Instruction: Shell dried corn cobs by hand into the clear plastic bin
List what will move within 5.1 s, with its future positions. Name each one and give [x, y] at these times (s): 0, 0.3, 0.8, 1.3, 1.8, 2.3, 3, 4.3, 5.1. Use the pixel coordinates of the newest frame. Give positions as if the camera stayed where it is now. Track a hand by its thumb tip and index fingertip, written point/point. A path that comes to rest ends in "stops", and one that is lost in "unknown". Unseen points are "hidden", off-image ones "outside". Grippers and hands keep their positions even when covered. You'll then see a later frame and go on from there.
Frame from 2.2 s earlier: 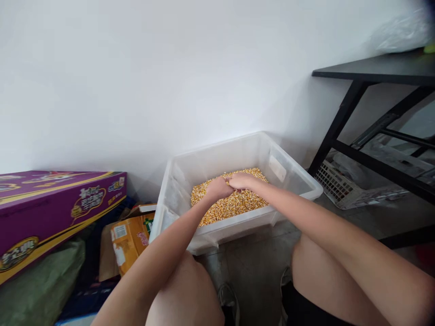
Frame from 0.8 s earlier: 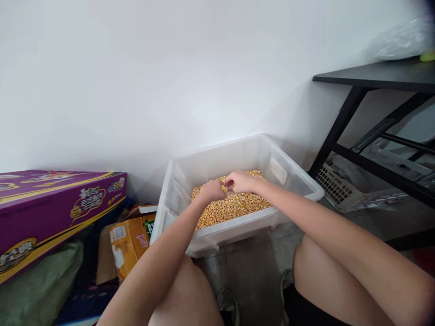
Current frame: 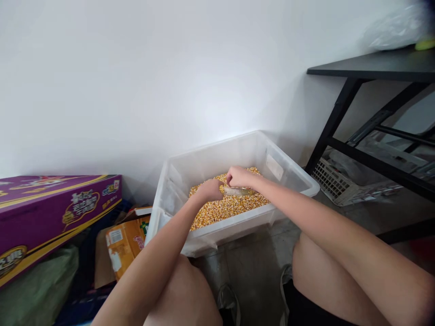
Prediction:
dried corn cob: [231, 190] [221, 188] [220, 189] [221, 192] [220, 188] [220, 192] hidden [222, 181] [219, 184]
left hand: [218, 197]/[222, 190] [217, 196]/[219, 190] [215, 199]/[218, 195] [216, 204]/[221, 200] [217, 201]/[221, 194] [215, 205]/[222, 196] [213, 202]/[217, 199] [212, 195]/[212, 190] [217, 196]/[219, 189]
right hand: [232, 186]/[227, 186] [226, 191]/[223, 190] [224, 194]/[226, 193] [225, 197]/[225, 196] [224, 194]/[226, 192] [224, 200]/[225, 194] [221, 195]/[223, 195] [234, 184]/[230, 178] [224, 185]/[223, 183]

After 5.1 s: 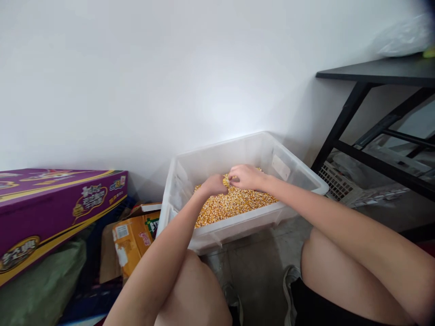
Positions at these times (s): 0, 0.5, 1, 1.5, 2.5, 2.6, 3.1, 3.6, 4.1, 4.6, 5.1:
dried corn cob: [227, 182] [227, 181] [230, 182] [233, 180] [233, 188] [236, 183] [237, 184] [237, 181] [231, 188] [236, 186] [238, 184]
small metal shelling tool: [231, 179] [233, 177] [234, 174] [261, 189] stops
left hand: [224, 194]/[226, 187] [227, 195]/[229, 190] [226, 190]/[230, 185] [229, 187]/[229, 179] [234, 199]/[232, 197] [233, 191]/[233, 189] [236, 189]/[234, 186] [238, 189]/[234, 184] [233, 203]/[233, 203] [236, 197]/[235, 195] [238, 190]/[236, 188]
right hand: [233, 182]/[231, 181] [232, 184]/[233, 184] [235, 179]/[236, 179] [238, 187]/[235, 184] [235, 191]/[237, 188] [238, 188]/[239, 187] [239, 192]/[241, 191] [240, 192]/[241, 191] [234, 194]/[235, 191] [238, 196]/[238, 193] [242, 194]/[243, 194]

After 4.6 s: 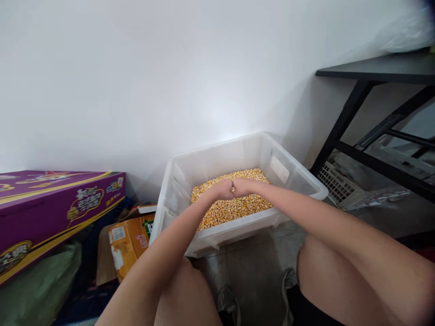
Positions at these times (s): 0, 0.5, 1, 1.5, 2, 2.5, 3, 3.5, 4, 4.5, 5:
dried corn cob: [233, 188] [235, 186] [235, 185] [234, 187] [242, 166] [237, 169] [234, 184] [239, 185] [232, 183] [228, 169] [222, 167]
left hand: [232, 199]/[231, 197] [235, 192]/[233, 190] [234, 189]/[232, 187] [232, 192]/[230, 190] [218, 183]/[212, 190] [224, 175]/[225, 159] [234, 191]/[229, 189] [244, 186]/[235, 196] [231, 175]/[233, 181] [233, 170]/[233, 168] [233, 174]/[228, 161]
right hand: [235, 198]/[234, 195] [239, 196]/[240, 196] [237, 196]/[239, 197] [235, 197]/[236, 196] [243, 174]/[245, 172] [239, 180]/[238, 177] [238, 192]/[237, 191] [246, 194]/[243, 193] [240, 193]/[239, 190] [228, 183]/[226, 178] [225, 167]/[224, 164]

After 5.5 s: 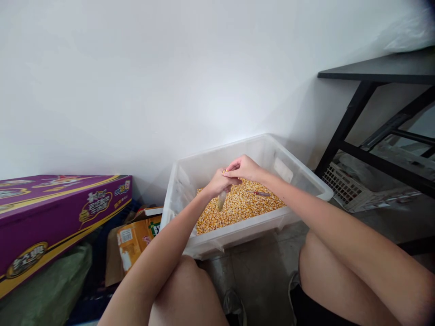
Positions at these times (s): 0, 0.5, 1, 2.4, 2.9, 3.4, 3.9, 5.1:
dried corn cob: [224, 191] [231, 177] [229, 173] [227, 173] [229, 173] [228, 171] [217, 168] [242, 168]
left hand: [241, 183]/[237, 178] [237, 188]/[236, 171] [233, 173]/[231, 180] [235, 177]/[234, 181] [233, 177]/[231, 178] [234, 176]/[232, 178] [211, 158]/[215, 161] [233, 171]/[235, 167]
right hand: [225, 175]/[225, 175] [227, 180]/[233, 180] [229, 169]/[233, 177] [232, 175]/[233, 179] [232, 171]/[236, 174] [234, 171]/[233, 172] [224, 179]/[223, 180] [241, 164]/[246, 165]

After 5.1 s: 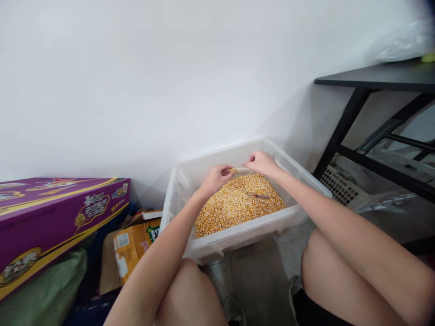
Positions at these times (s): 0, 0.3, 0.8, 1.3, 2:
dried corn cob: [243, 170] [239, 174] [240, 182] [255, 187] [251, 184]
left hand: [234, 173]/[235, 170] [236, 179]/[239, 176] [240, 186]/[241, 186] [239, 183]/[243, 178] [235, 171]/[236, 170]
right hand: [241, 166]/[247, 167] [237, 175]/[238, 173] [239, 183]/[242, 187] unknown

